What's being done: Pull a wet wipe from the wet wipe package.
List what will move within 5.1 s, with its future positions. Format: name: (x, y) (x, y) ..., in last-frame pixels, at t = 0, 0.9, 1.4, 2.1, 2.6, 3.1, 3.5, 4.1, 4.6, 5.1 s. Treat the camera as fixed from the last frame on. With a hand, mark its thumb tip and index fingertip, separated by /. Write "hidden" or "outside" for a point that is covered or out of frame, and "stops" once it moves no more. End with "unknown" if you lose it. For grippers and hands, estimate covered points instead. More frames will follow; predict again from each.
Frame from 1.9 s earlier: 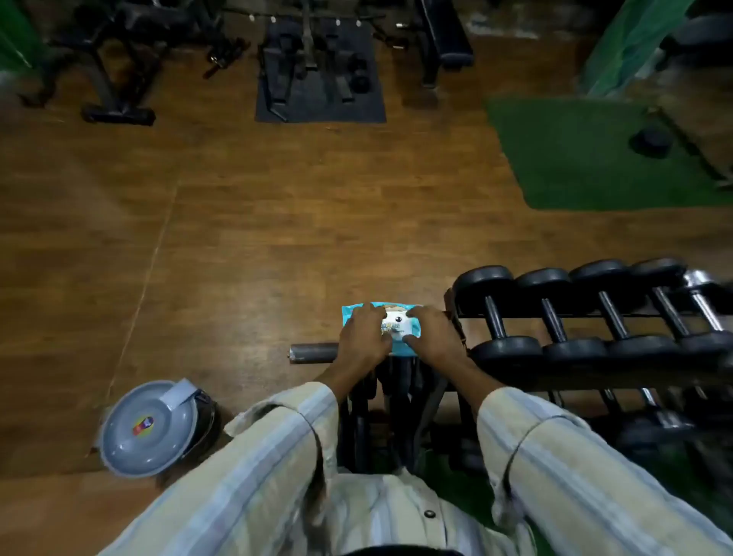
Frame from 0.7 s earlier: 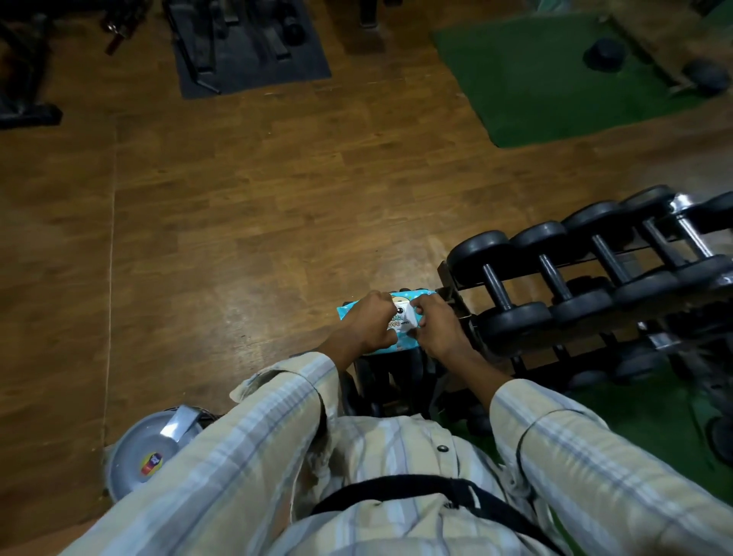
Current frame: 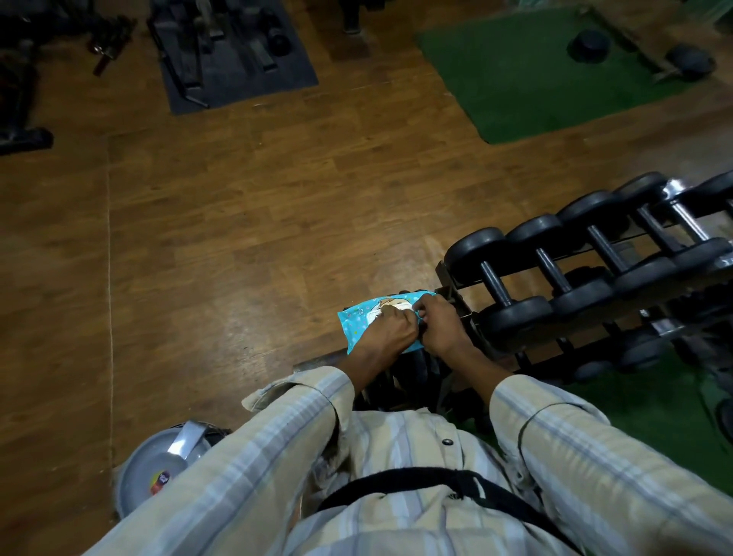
white wet wipe: hidden hidden hidden hidden hidden (400, 319) (398, 317) (429, 321) (459, 346) (550, 372)
left hand: (376, 353)/(383, 340) (376, 294)/(369, 286) (379, 326)/(378, 295) (387, 335)/(380, 293) (391, 343)/(378, 294) (390, 346)/(378, 292) (388, 347)/(380, 297) (378, 347)/(375, 315) (410, 359)/(406, 330) (555, 374)/(536, 376)
right hand: (420, 331)/(417, 311) (416, 339)/(411, 314) (403, 315)/(403, 318) (420, 327)/(426, 330) (399, 322)/(403, 319) (408, 313)/(413, 308) (403, 313)/(405, 312) (425, 317)/(425, 310) (471, 345)/(457, 338) (555, 362)/(538, 357)

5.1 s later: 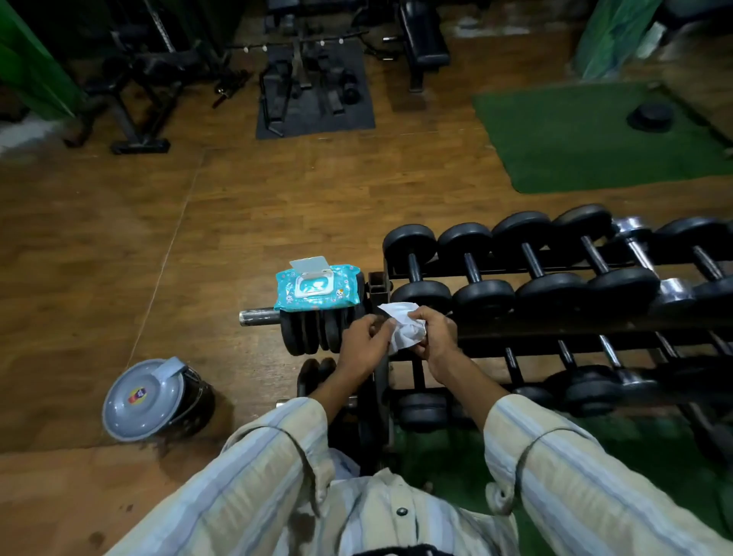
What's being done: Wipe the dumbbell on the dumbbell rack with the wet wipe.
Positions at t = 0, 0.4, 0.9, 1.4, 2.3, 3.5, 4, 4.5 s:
white wet wipe: (403, 326) (419, 312) (427, 293) (451, 261) (420, 276) (424, 284) (417, 282) (410, 279)
left hand: (395, 320)/(392, 328) (399, 311)/(397, 316) (398, 289)/(399, 291) (424, 272)/(421, 272) (408, 277)/(405, 281) (395, 275)/(390, 280) stops
right hand: (408, 317)/(404, 317) (426, 319)/(423, 308) (435, 291)/(441, 286) (460, 258)/(463, 251) (425, 280)/(423, 278) (436, 290)/(435, 287) (436, 287)/(428, 294) (412, 276)/(401, 281)

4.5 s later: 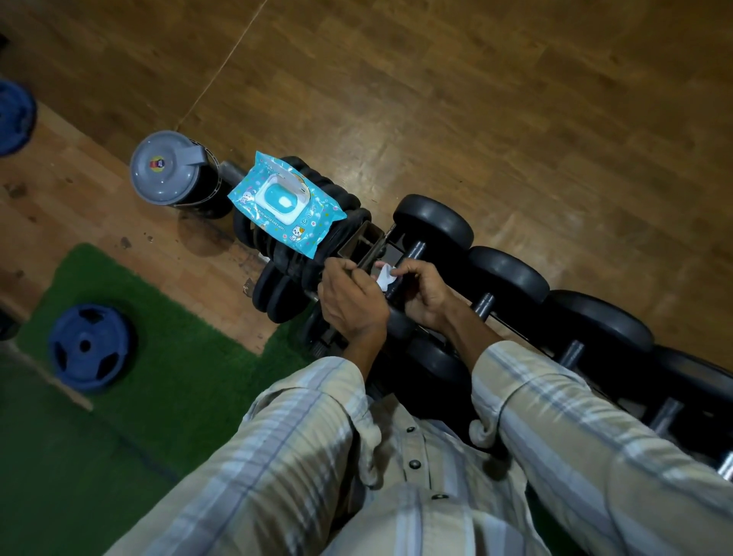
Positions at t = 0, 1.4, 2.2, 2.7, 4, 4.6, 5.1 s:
white wet wipe: (386, 276) (413, 239) (431, 251) (414, 233) hidden (383, 270) (408, 237)
right hand: (390, 275)/(376, 270) (417, 242)/(422, 242) (425, 253)/(426, 256) (398, 243)/(399, 238) (403, 309)/(396, 294) (408, 283)/(402, 280) (413, 253)/(407, 240)

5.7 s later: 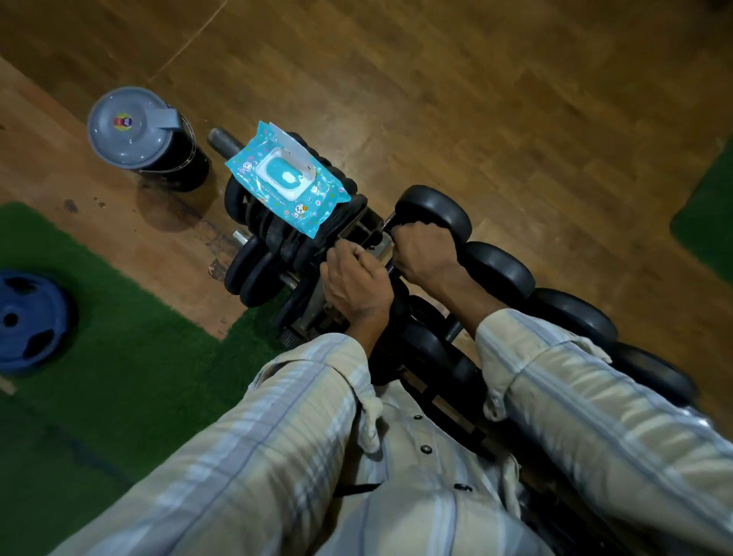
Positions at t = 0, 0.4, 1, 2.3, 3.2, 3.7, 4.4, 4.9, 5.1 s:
white wet wipe: hidden hidden (424, 281) (453, 342) (440, 323) (463, 327) (457, 337) (487, 296) (481, 298)
left hand: (360, 256)/(360, 255) (358, 259)/(353, 251) (359, 257)/(355, 257) (404, 340)/(401, 338) stops
right hand: (403, 244)/(408, 249) (386, 267)/(378, 272) (434, 279)/(430, 278) (449, 350)/(452, 347) (440, 324)/(437, 327) (466, 330)/(464, 323) (455, 340)/(463, 343) (482, 300)/(491, 305) (478, 302)/(478, 300)

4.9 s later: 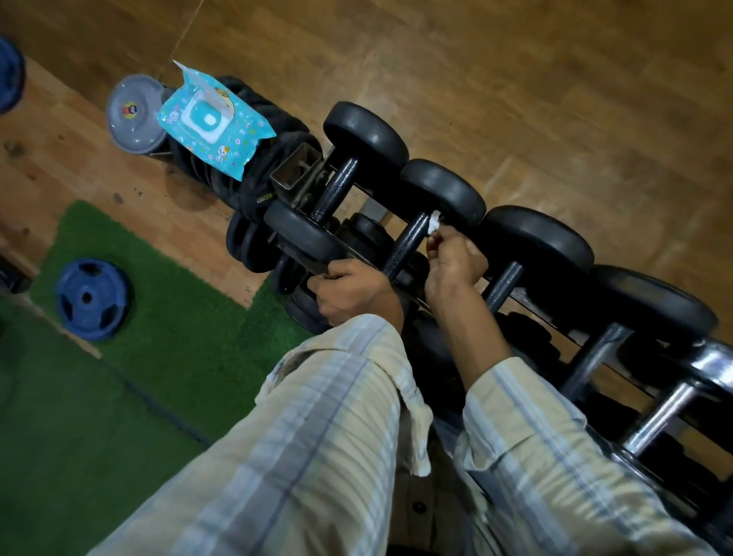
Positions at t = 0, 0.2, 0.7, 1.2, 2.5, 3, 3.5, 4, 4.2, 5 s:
white wet wipe: (434, 222) (434, 227) (425, 219) (416, 210) (427, 226) (401, 242) (378, 256) (404, 282) (402, 281) (456, 307)
right hand: (432, 229)/(438, 232) (431, 232)/(431, 230) (426, 232)/(422, 225) (428, 229)/(404, 211) (428, 221)/(435, 232) (422, 246)/(426, 231) (405, 279)/(389, 260) (404, 285)/(406, 281) (403, 283)/(403, 279) (460, 330)/(460, 306)

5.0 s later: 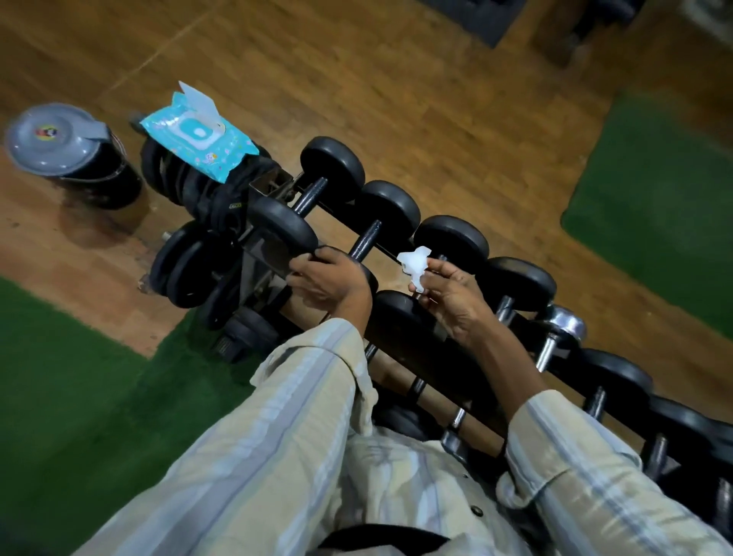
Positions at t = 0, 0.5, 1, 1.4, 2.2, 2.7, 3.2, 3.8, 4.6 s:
white wet wipe: (415, 266) (434, 293) (467, 315) (468, 289) (407, 299) (423, 301) (427, 309) (410, 299) (416, 289)
left hand: (319, 251)/(312, 257) (414, 274)/(415, 286) (462, 318)/(459, 324) (418, 300)/(417, 299) (381, 293)/(378, 297) (382, 293)/(380, 297) (382, 293)/(379, 297) (382, 283)/(381, 295) (382, 285)/(380, 296)
right hand: (418, 283)/(417, 264) (438, 302)/(434, 286) (476, 326)/(464, 313) (467, 292)/(473, 291) (409, 296)/(416, 294) (435, 309)/(430, 309) (431, 314)/(432, 314) (426, 318)/(416, 309) (416, 269)/(423, 285)

